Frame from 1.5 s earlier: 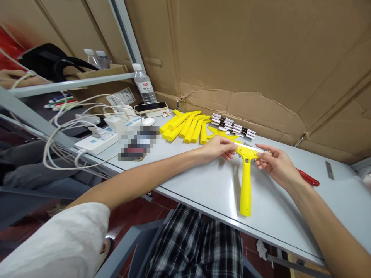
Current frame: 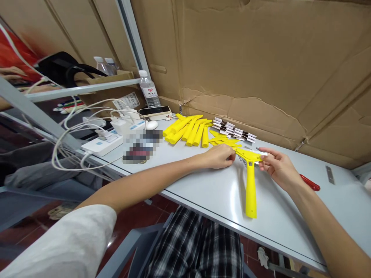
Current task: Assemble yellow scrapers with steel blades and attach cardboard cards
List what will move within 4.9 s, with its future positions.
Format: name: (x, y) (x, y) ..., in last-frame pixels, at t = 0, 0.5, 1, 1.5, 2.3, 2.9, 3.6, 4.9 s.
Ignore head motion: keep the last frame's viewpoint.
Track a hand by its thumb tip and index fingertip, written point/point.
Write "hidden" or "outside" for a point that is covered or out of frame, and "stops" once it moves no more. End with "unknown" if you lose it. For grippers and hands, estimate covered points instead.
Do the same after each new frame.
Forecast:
yellow scraper with steel blade: (250, 178) (249, 179) (248, 182) (247, 182) (245, 182) (228, 165) (238, 155) (238, 153)
left hand: (230, 161)/(232, 164) (238, 151)/(235, 150) (239, 154)/(240, 153) (242, 156)/(239, 152) (243, 156)/(240, 150) (244, 155)/(239, 142) (239, 165)/(246, 148) (230, 163)/(239, 148)
right hand: (259, 158)/(258, 150) (257, 158)/(256, 150) (254, 159)/(255, 151) (254, 159)/(254, 151) (254, 159)/(254, 152) (248, 165)/(250, 155) (247, 164)/(251, 153) (246, 161)/(248, 156)

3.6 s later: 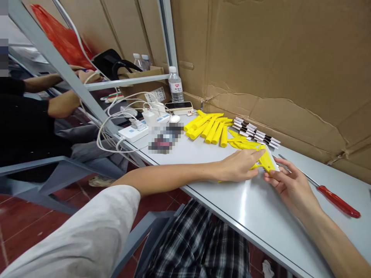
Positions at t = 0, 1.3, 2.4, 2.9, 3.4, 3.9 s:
yellow scraper with steel blade: (259, 160) (260, 157) (246, 169) stops
left hand: (260, 171)/(270, 153) (249, 166)/(261, 152) (264, 176)/(262, 171) (263, 176)/(263, 173) (262, 176)/(262, 173) (260, 175)/(260, 172)
right hand: (270, 171)/(274, 160) (271, 168)/(271, 162) (280, 167)/(275, 162) (284, 166)/(277, 165) stops

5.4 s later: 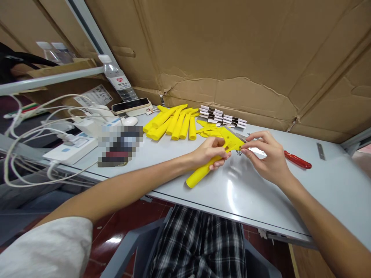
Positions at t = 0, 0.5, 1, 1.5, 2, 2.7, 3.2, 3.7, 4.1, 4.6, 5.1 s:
yellow scraper with steel blade: (214, 160) (215, 160) (215, 159) (215, 160) (214, 155) (214, 155) (214, 155) (217, 158) (215, 155) (213, 152) (214, 152)
red-handled screwdriver: (286, 155) (286, 155) (286, 155) (286, 155) (286, 155) (286, 155) (286, 155) (286, 155) (286, 155) (300, 137) (312, 121)
left hand: (230, 157)/(225, 151) (229, 158)/(224, 152) (229, 157)/(226, 151) (229, 158)/(225, 153) (225, 152)/(221, 147) (225, 153)/(222, 151) (226, 154)/(223, 152) (230, 160)/(228, 154) (226, 151)/(224, 149) (223, 146)/(220, 144) (223, 146)/(220, 146)
right hand: (245, 149)/(244, 149) (244, 149)/(243, 149) (244, 150)/(243, 149) (242, 149)/(242, 149) (254, 138)/(247, 138) (251, 144)/(246, 140) (253, 143)/(245, 139) (242, 150)/(242, 141) (248, 140)/(247, 136) unknown

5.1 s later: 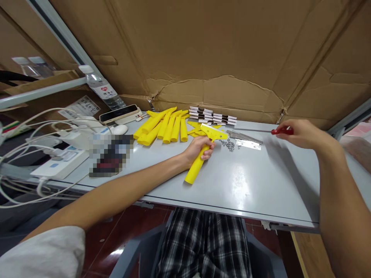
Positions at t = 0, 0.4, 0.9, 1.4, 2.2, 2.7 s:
red-handled screwdriver: (291, 111) (299, 97) (284, 117) (281, 117) stops

